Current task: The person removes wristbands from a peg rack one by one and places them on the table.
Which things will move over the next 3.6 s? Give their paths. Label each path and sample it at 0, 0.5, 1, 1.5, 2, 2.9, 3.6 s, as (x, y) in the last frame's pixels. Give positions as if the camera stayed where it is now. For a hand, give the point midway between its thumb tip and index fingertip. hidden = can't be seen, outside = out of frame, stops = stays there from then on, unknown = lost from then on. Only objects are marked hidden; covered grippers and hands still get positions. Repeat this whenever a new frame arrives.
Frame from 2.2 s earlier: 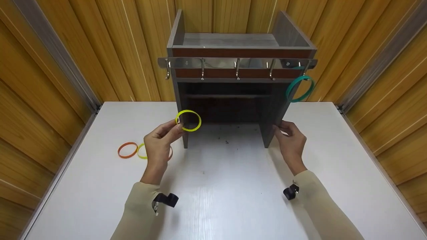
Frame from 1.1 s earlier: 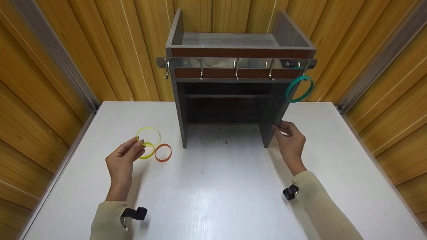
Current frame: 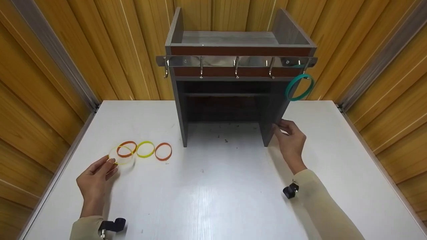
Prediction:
yellow wristband: (121, 156) (120, 162) stops
left hand: (114, 160) (114, 166) (113, 171) (116, 170) (115, 167) (148, 142) (181, 131)

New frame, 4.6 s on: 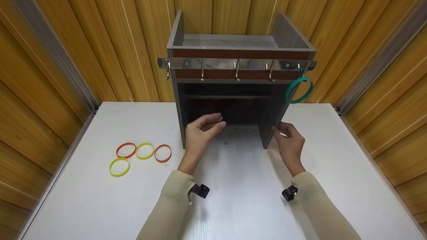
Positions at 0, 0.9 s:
left hand: (226, 122) (257, 113)

